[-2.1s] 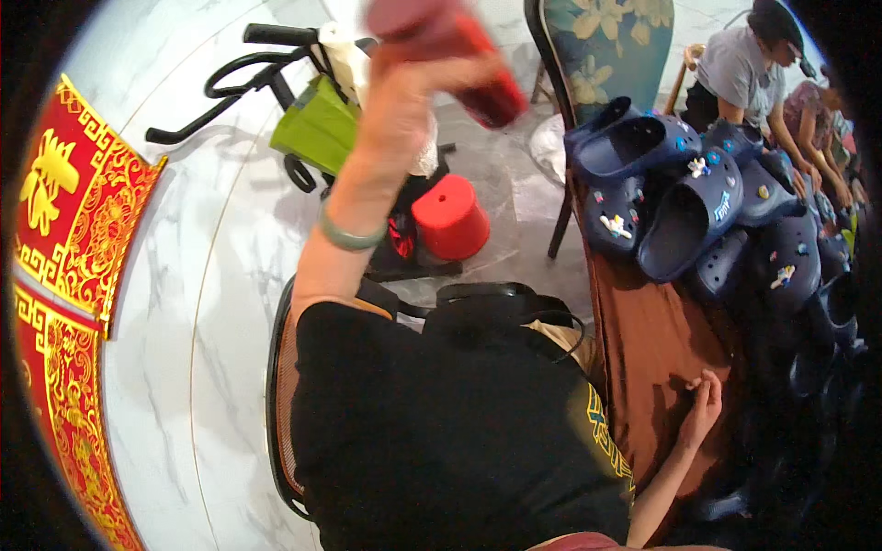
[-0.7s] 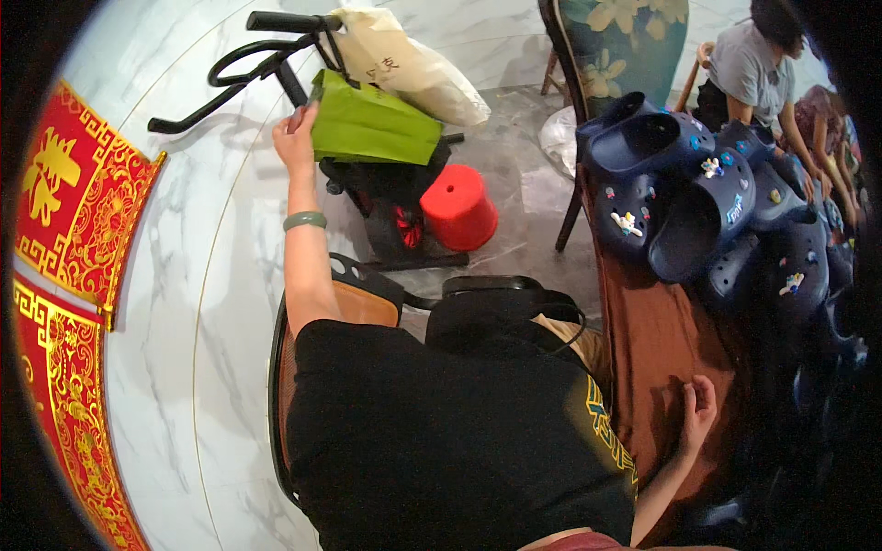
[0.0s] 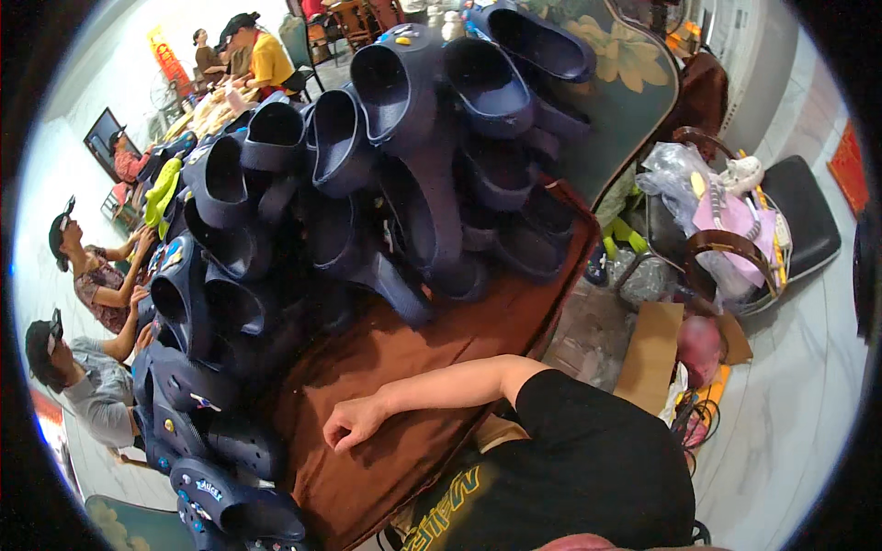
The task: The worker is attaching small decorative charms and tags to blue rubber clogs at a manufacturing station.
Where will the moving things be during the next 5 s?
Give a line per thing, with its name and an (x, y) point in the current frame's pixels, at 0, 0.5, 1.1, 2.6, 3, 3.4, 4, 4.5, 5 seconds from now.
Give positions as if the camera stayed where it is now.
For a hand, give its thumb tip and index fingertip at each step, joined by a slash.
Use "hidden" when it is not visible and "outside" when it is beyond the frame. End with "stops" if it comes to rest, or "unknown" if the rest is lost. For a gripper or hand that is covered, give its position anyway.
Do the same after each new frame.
navy clog with Alice tag: (237, 503) (237, 503) (237, 503) (240, 485) (370, 463) (368, 463) (365, 464) (366, 465) (332, 453)
white cartoon character charm: hidden hidden hidden (215, 504) (357, 436) (357, 431) (366, 406) (370, 407) (368, 328)
blue Alice banner charm: (209, 489) (209, 489) (209, 489) (257, 497) (386, 469) (388, 467) (389, 464) (392, 466) (355, 451)
small pale heart charm: hidden hidden hidden hidden (409, 440) (411, 438) (405, 436) (406, 437) (352, 423)
left hand: (285, 478)/(282, 475) (420, 442)/(393, 409) (409, 433)/(381, 408) (255, 519)/(243, 505) (343, 447)/(357, 443) (366, 447)/(370, 437) (371, 451)/(373, 437) (374, 453)/(375, 437) (329, 440)/(336, 430)
right hand: (341, 451)/(339, 446) (338, 448)/(337, 445) (335, 408)/(333, 401) (327, 437)/(324, 430) (375, 461)/(349, 431) (366, 438)/(362, 421) (363, 411)/(368, 398) (382, 416)/(371, 403) (368, 332)/(365, 334)

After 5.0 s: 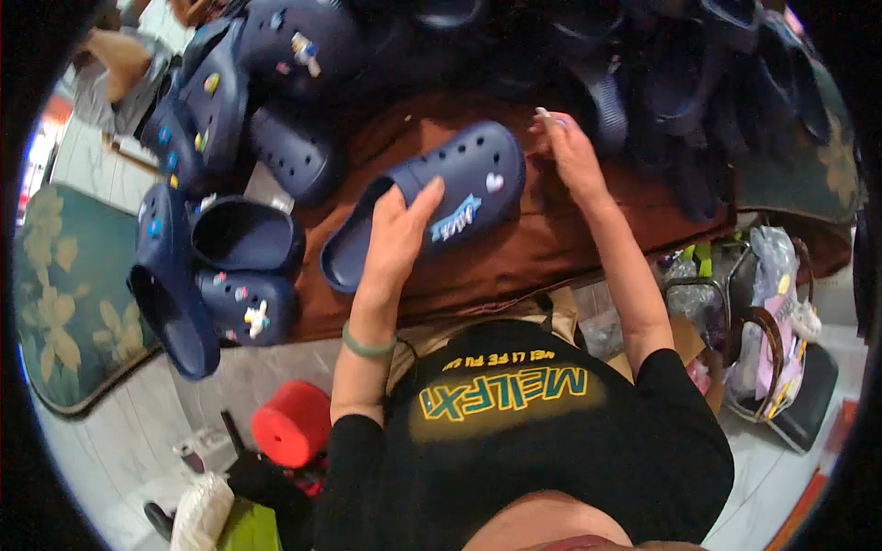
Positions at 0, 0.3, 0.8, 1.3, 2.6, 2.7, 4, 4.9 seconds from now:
navy clog with Alice tag: (425, 202) (405, 206) (409, 205) (410, 200) (418, 194) (415, 199) (410, 204) (410, 212)
white cartoon character charm: (550, 117) (520, 153) stops
blue Alice banner charm: (456, 218) (441, 209) (434, 220) (436, 213) (436, 242) (475, 226) (458, 222) (443, 224)
small pale heart charm: (495, 182) (470, 174) (463, 181) hidden (503, 171) stops
left hand: (440, 184)/(447, 181) (417, 170)/(438, 175) (418, 209)/(427, 188) (419, 204)/(429, 187) (409, 192)/(417, 199) (408, 194)/(419, 197) (412, 178)/(448, 192) (442, 227)/(446, 211)
right hand: (545, 121)/(533, 122) (516, 164)/(520, 136) (451, 197)/(443, 145) (457, 169)/(458, 138) (447, 247)/(449, 239) (482, 231)/(484, 217) (479, 218)/(475, 209) (502, 196)/(506, 187)

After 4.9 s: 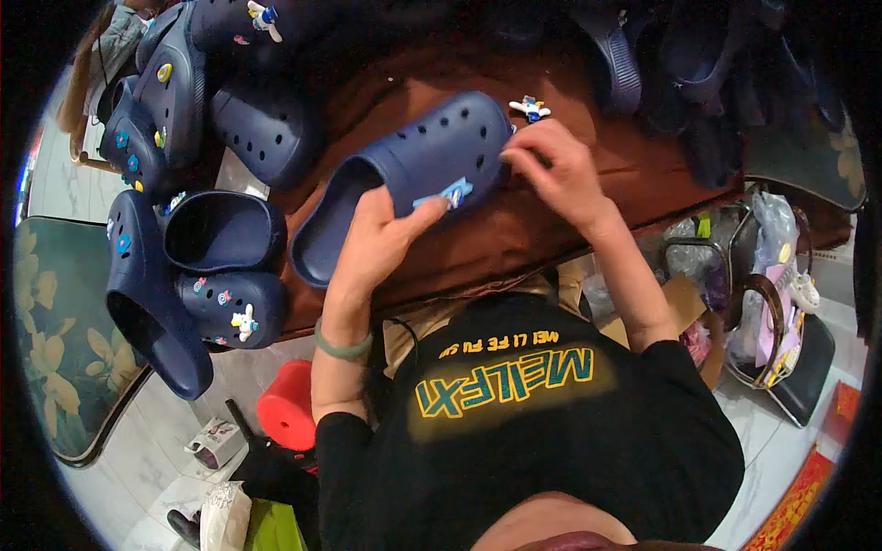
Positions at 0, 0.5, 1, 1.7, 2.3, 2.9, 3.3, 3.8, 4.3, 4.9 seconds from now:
navy clog with Alice tag: (404, 182) (420, 193) (432, 202) (420, 216) (403, 219) (413, 202) (412, 181) (407, 183) (402, 180) (429, 162)
white cartoon character charm: (529, 107) (514, 107) (525, 93) (535, 126) (459, 175) (448, 153) (424, 130) (424, 131) (424, 127) (434, 117)
blue Alice banner charm: (445, 196) (436, 227) (448, 242) (465, 269) (459, 253) (455, 230) (435, 205) (436, 204) (439, 202) (446, 198)
blue flower charm: (552, 123) (552, 123) (552, 123) (552, 123) (552, 123) (552, 123) (550, 111) (509, 129) (483, 147) (480, 159)
left hand: (443, 198)/(445, 177) (404, 214)/(408, 203) (428, 197)/(428, 176) (461, 243)/(460, 204) (454, 209)/(461, 183) (443, 185)/(452, 171) (412, 158)/(422, 146) (413, 159)/(422, 144) (416, 155)/(431, 146) (418, 199)/(437, 174)
right hand: (509, 157)/(513, 147) (521, 120)/(521, 108) (532, 109)/(529, 90) (550, 132)/(542, 114) (498, 191)/(476, 163) (468, 184)/(462, 156) (547, 114)/(548, 93) (500, 141)/(507, 125) (497, 162)/(490, 142) (495, 194)/(486, 177)

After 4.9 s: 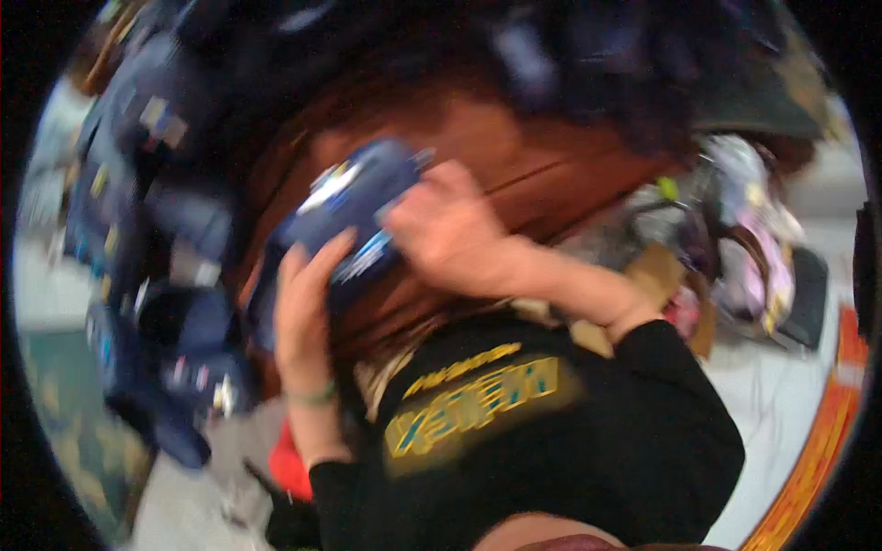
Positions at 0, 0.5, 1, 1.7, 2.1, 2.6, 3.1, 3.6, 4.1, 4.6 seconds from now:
navy clog with Alice tag: (338, 227) (328, 249) (324, 245) (330, 249) (323, 252) (326, 251) (321, 249) (310, 244) (316, 231) (325, 262)
white cartoon character charm: (328, 185) (310, 211) (310, 217) (310, 218) (306, 214) (307, 216) (306, 219) (291, 198) (302, 190) (317, 224)
blue Alice banner charm: (362, 258) (354, 277) (357, 274) (359, 276) (352, 272) (355, 275) (355, 275) (330, 253) (349, 243) (362, 285)
blue flower charm: (383, 211) (383, 223) (376, 222) (387, 217) (381, 218) (375, 224) (371, 222) (373, 227) (375, 231) (376, 236)
left hand: (335, 268)/(346, 239) (329, 265)/(318, 239) (338, 268)/(312, 241) (332, 266)/(354, 247) (320, 255)/(341, 233) (322, 258)/(342, 236) (330, 265)/(347, 246) (290, 228)/(311, 206) (331, 244)/(335, 226) (353, 288)/(349, 246)
right hand: (412, 237)/(398, 224) (376, 240)/(377, 195) (372, 232)/(374, 145) (378, 235)/(373, 147) (377, 224)/(372, 184) (369, 233)/(374, 200) (365, 229)/(383, 149) (363, 224)/(347, 198) (389, 225)/(366, 198) (378, 241)/(383, 168)

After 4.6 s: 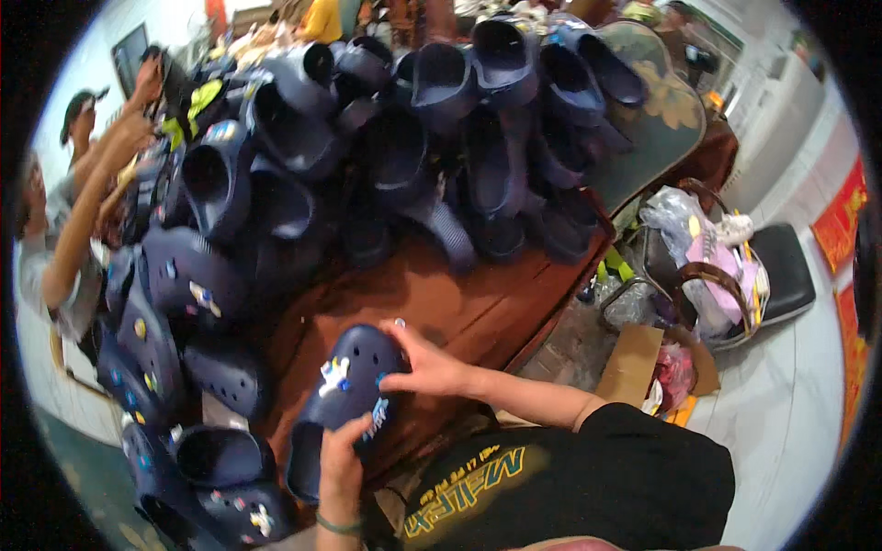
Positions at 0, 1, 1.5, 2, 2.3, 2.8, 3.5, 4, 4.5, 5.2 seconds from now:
navy clog with Alice tag: (345, 402) (331, 407) (344, 407) (342, 407) (342, 409) (336, 411) stops
small pale heart charm: (400, 324) (391, 321) hidden hidden hidden hidden (368, 310) (354, 349) stops
left hand: (369, 419)/(362, 389) (361, 399)/(361, 371) (371, 416)/(365, 388) (367, 409)/(360, 384) (370, 412)/(362, 387) (367, 409)/(360, 382) (362, 401)/(361, 374) (368, 403)/(362, 373) (371, 399)/(368, 373) (364, 400)/(362, 376)
right hand: (383, 385)/(378, 329) (405, 325)/(389, 308) (362, 345)/(360, 338) (359, 345)/(357, 339) (363, 347)/(362, 339) (366, 351)/(356, 339) (377, 308)/(372, 301) (373, 343)/(366, 340) (375, 348)/(359, 341) (365, 339)/(359, 331)

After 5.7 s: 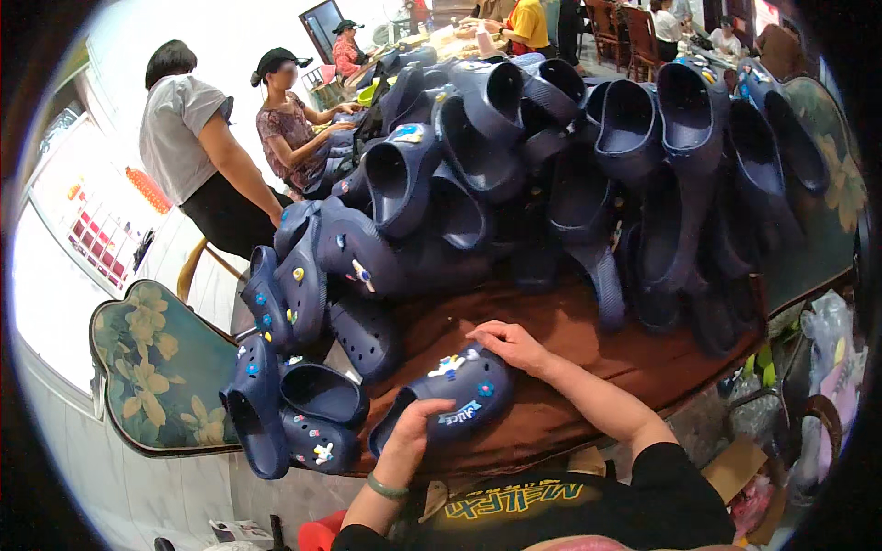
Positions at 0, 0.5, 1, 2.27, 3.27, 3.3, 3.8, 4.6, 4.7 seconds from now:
navy clog with Alice tag: (444, 404) (438, 386) (412, 421) (467, 73) (370, 110) (372, 107) (374, 120) stops
white cartoon character charm: (448, 366) (434, 345) (442, 340) hidden hidden hidden hidden hidden hidden
blue Alice banner charm: (459, 413) (463, 384) (478, 369) hidden hidden hidden hidden hidden hidden
blue flower charm: (485, 388) (478, 354) (483, 343) hidden hidden hidden hidden hidden hidden
small pale heart charm: (473, 353) (453, 327) (454, 324) hidden hidden hidden hidden hidden hidden
second navy clog with charms: (402, 179) (402, 179) (402, 179) (402, 179) (402, 179) (402, 179) (397, 178) (453, 389) (456, 385)
left hand: (452, 404)/(461, 386) (438, 405)/(431, 405) (415, 406)/(406, 414) (342, 120)/(353, 110) (383, 113)/(383, 128) (386, 111)/(385, 127) (362, 167)/(376, 137) (427, 382)/(450, 368) (433, 383)/(445, 371)
right hand: (477, 337)/(468, 339) (489, 322)/(480, 315) (495, 310)/(486, 306) (480, 326)/(475, 323) (486, 339)/(480, 334) (487, 339)/(482, 334) (483, 338)/(477, 335) (490, 359)/(470, 324) (489, 362)/(473, 329)

